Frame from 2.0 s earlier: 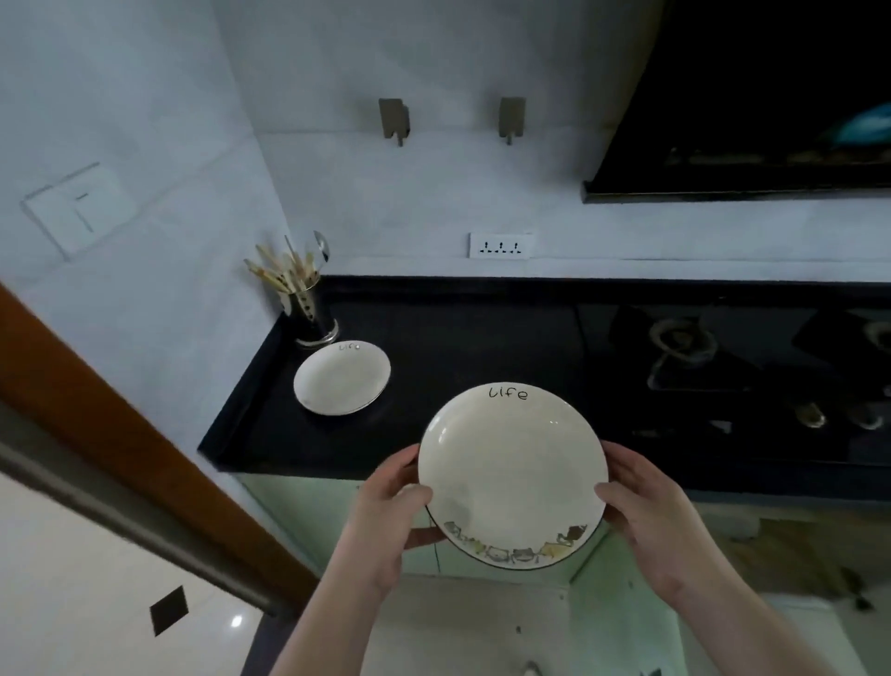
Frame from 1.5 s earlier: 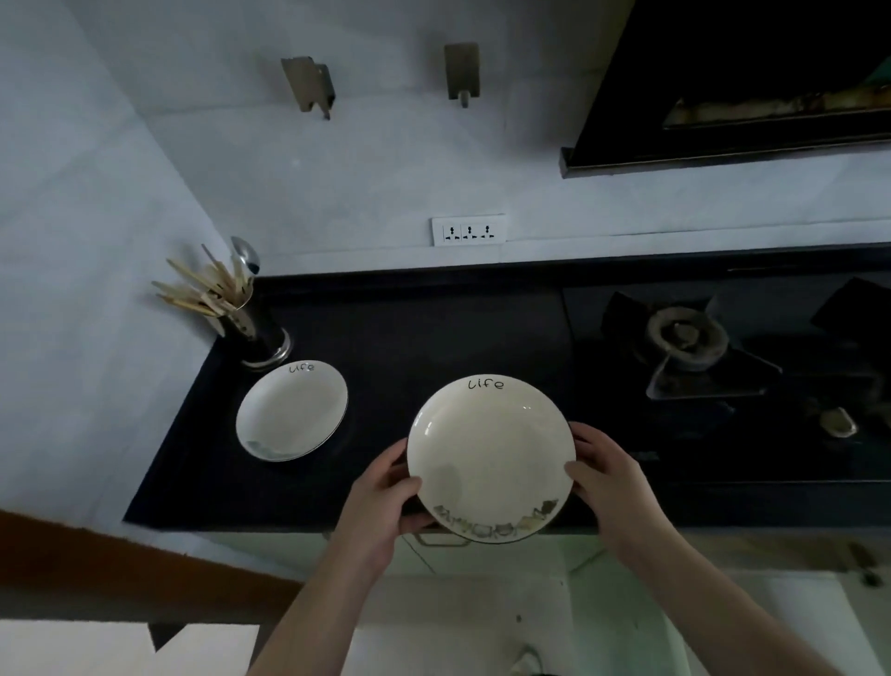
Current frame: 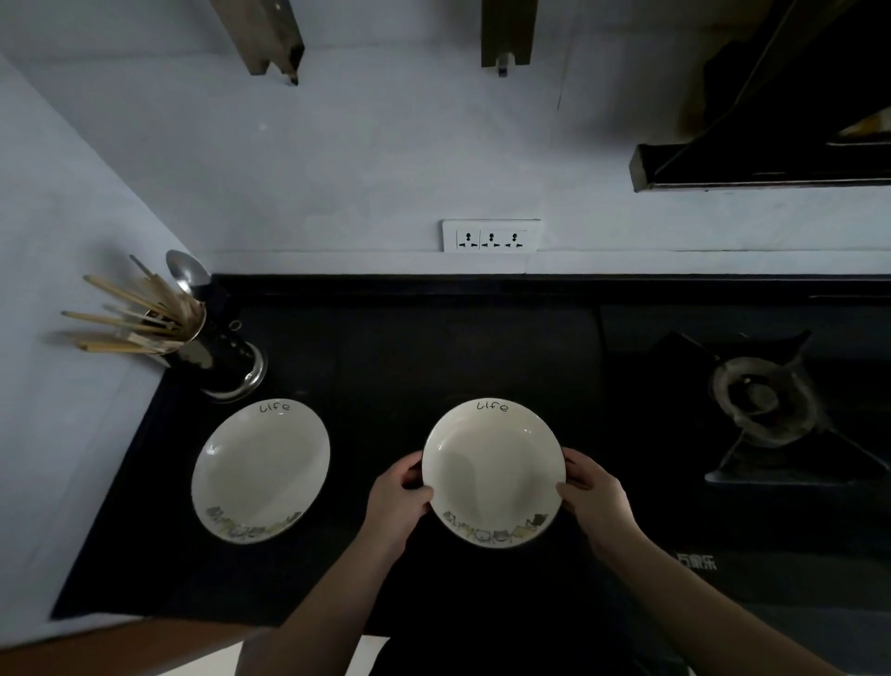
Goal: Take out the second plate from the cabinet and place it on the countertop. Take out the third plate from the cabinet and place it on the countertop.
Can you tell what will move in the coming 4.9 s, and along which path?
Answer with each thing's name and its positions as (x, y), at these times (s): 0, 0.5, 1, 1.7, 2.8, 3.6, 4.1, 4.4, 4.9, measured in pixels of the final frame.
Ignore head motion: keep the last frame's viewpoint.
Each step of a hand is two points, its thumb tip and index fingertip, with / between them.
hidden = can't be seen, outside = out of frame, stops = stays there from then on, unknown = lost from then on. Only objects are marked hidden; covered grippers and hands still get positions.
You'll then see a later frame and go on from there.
left hand: (437, 493)/(421, 449) (436, 486)/(424, 445) (437, 482)/(414, 444) (378, 618)/(379, 544) unknown
right hand: (549, 485)/(553, 450) (552, 481)/(563, 445) (562, 474)/(574, 449) (495, 642)/(513, 586) unknown

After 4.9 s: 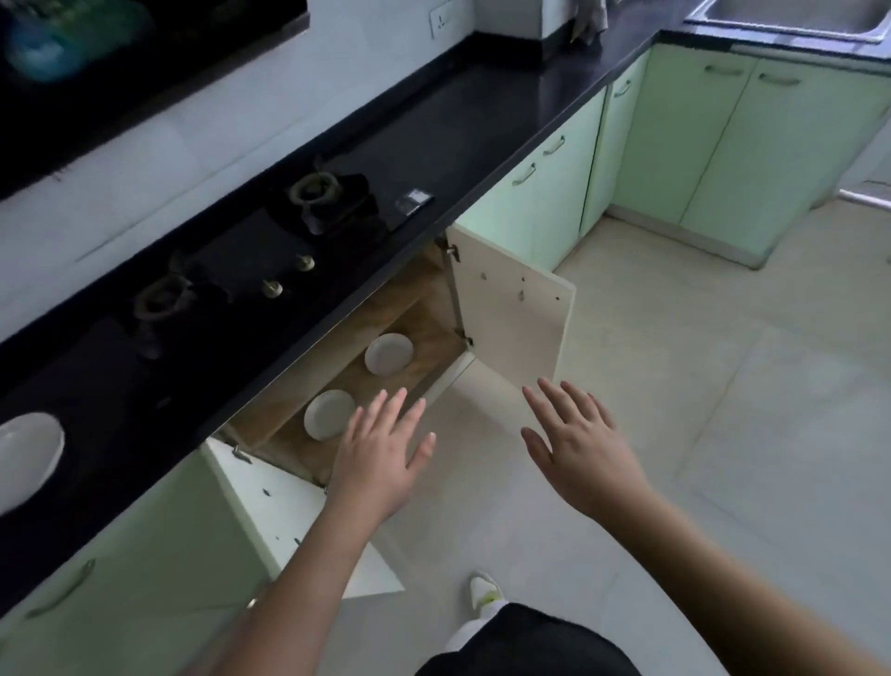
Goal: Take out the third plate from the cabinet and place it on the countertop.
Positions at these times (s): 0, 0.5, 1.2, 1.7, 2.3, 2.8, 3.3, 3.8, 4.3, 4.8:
left hand: (431, 432)/(421, 394) (345, 401)/(332, 382) (355, 369)/(329, 368) (307, 413)/(285, 407) (331, 414)/(318, 418) (348, 431)/(338, 433) (343, 432)/(328, 424) (348, 440)/(332, 430) (355, 440)/(346, 436) (322, 439)/(315, 442)
right hand: (526, 427)/(527, 383) (443, 359)/(441, 328) (391, 327)/(373, 315) (345, 359)/(330, 345) (343, 382)/(327, 374) (356, 400)/(343, 395) (354, 407)/(340, 401) (356, 417)/(345, 410) (362, 419)/(357, 418) (351, 399)/(348, 392)

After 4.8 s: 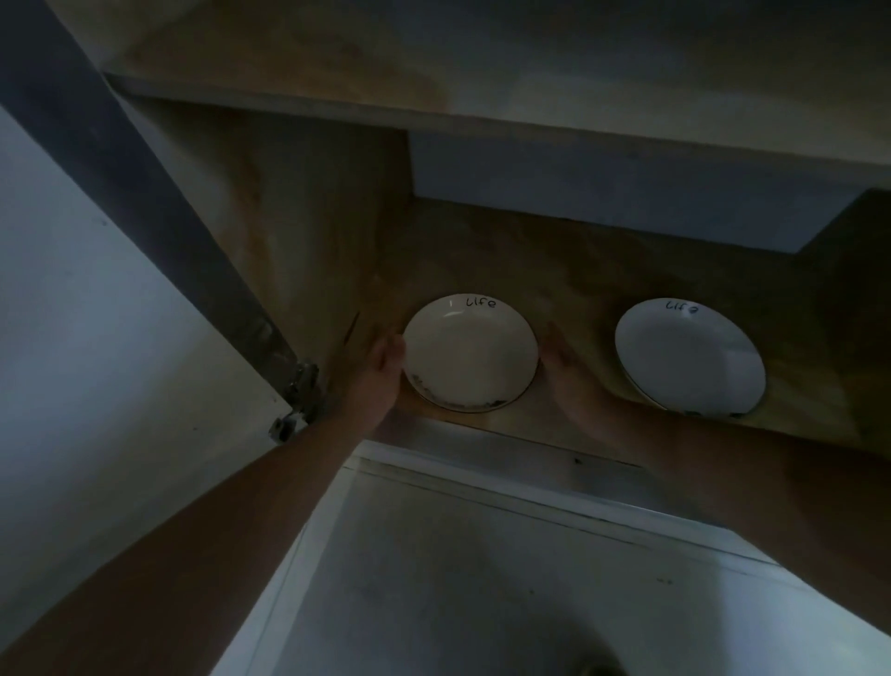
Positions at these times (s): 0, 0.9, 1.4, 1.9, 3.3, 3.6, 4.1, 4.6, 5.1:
white plate with 'Life' lettering and cartoon trim: (469, 351) (470, 380) (464, 375) (462, 413) hidden hidden hidden hidden hidden
left hand: (400, 332)/(393, 323) (386, 329)/(415, 367) (373, 324)/(400, 351) (332, 376)/(376, 390) unknown
right hand: (532, 337)/(543, 320) (571, 327)/(525, 365) (561, 326)/(524, 358) (545, 374)/(521, 389) unknown

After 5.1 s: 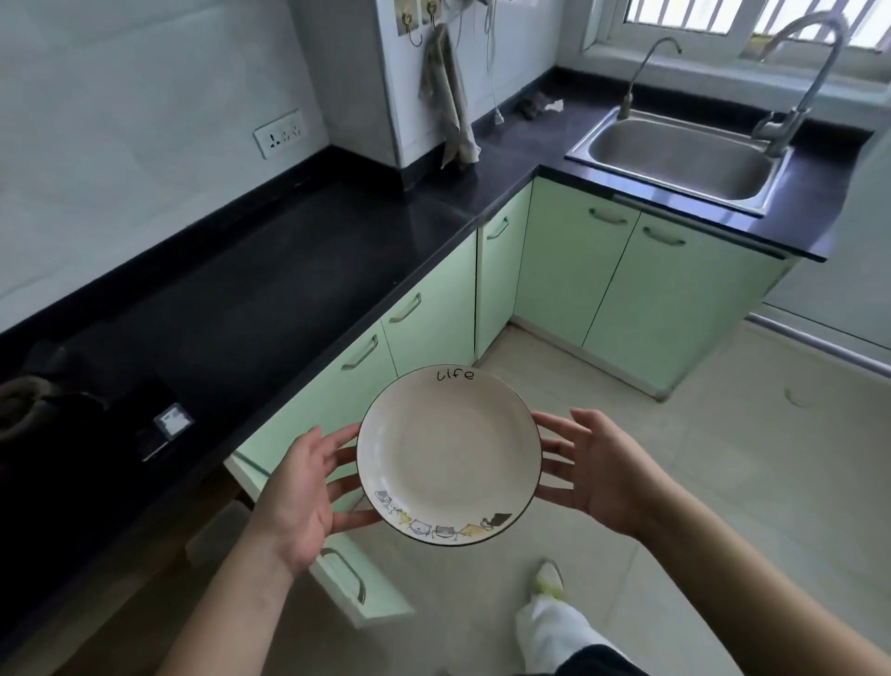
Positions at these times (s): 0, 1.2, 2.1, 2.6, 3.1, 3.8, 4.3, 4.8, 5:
white plate with 'Life' lettering and cartoon trim: (448, 454) (264, 324) (241, 322) (231, 319) (218, 316) (212, 315) stops
left hand: (319, 428)/(368, 424) (165, 348)/(192, 344) (157, 340)/(185, 343) (151, 336)/(177, 340) (138, 330)/(159, 339) (139, 338)/(160, 348) (166, 335)/(150, 340) (226, 352)/(206, 354) (257, 350)/(234, 353)
right hand: (569, 418)/(526, 420) (307, 257)/(294, 281) (265, 269)/(265, 290) (253, 267)/(253, 287) (240, 264)/(245, 284) (248, 268)/(250, 285) (250, 269)/(250, 280) (280, 288)/(278, 281) (304, 294)/(298, 282)

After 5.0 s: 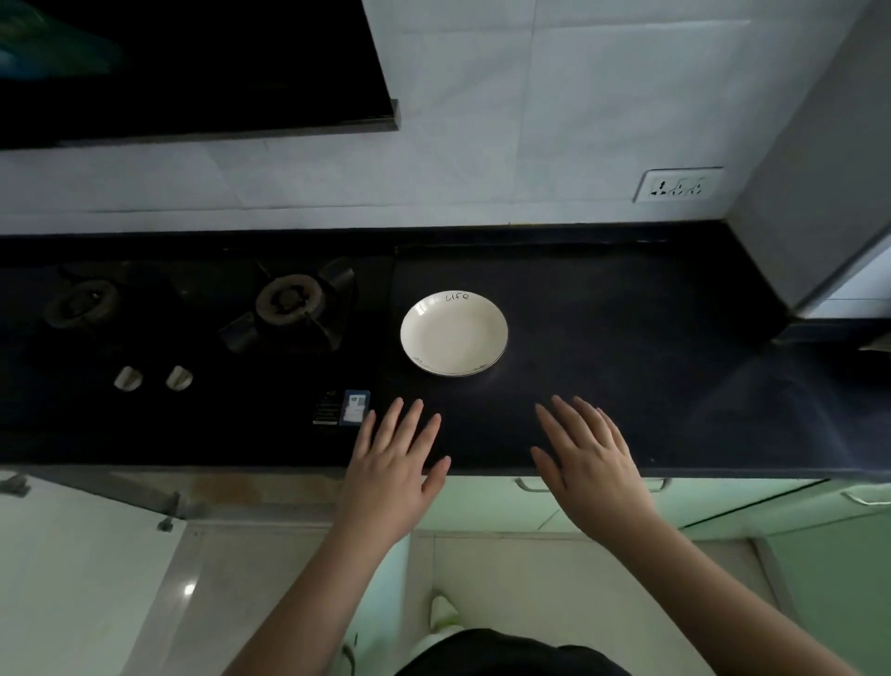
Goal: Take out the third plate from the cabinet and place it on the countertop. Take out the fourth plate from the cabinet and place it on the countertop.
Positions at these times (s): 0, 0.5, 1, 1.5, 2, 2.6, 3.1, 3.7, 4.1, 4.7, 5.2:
left hand: (442, 459)/(427, 427) (506, 645)/(465, 578) outside unknown
right hand: (535, 448)/(544, 411) (613, 617)/(605, 548) outside outside outside outside outside outside/(49, 587) (127, 542)/(166, 510) (239, 516)/(260, 496) (305, 498)/(318, 483)

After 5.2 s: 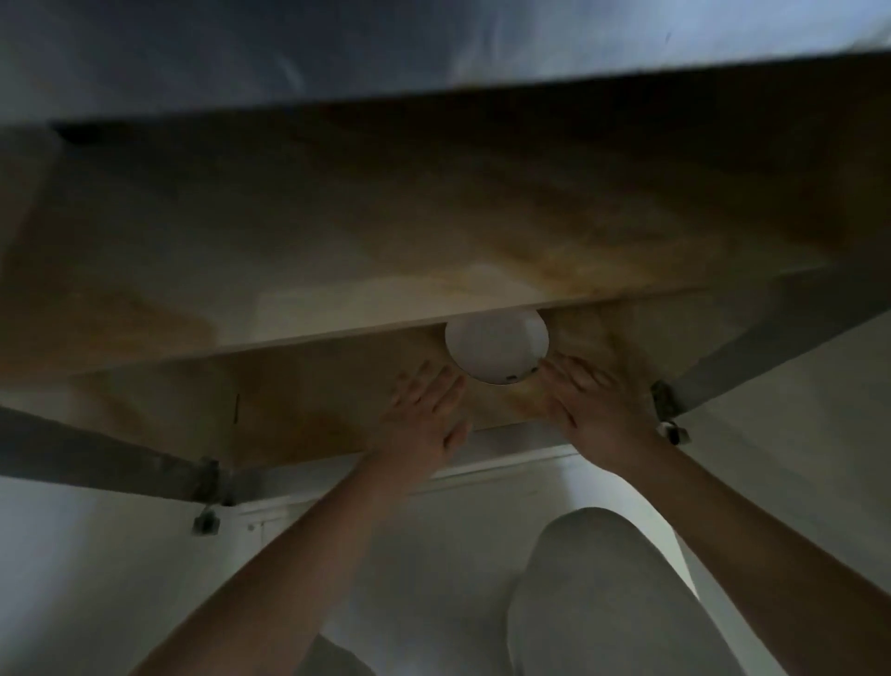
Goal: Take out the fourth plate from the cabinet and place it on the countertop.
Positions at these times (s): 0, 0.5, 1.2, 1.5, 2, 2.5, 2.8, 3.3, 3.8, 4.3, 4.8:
white plate with 'Life' lettering and cartoon trim: (497, 342) (497, 342) (497, 342) (496, 369) (496, 377) (493, 386) (486, 392) (471, 421) (432, 548) hidden hidden
left hand: (465, 420)/(455, 387) (482, 407)/(474, 372) (478, 398)/(477, 371) (480, 418)/(470, 410) (443, 368)/(440, 358) (409, 359)/(448, 370) (398, 360)/(433, 373) (380, 394)/(416, 402) (278, 556)/(336, 538) unknown
right hand: (549, 397)/(544, 370) (513, 401)/(511, 369) (509, 409)/(511, 376) (505, 419)/(513, 412) (538, 396)/(548, 369) (560, 361)/(534, 377) (554, 365)/(531, 384) (531, 395)/(515, 406) (545, 467)/(515, 493) unknown

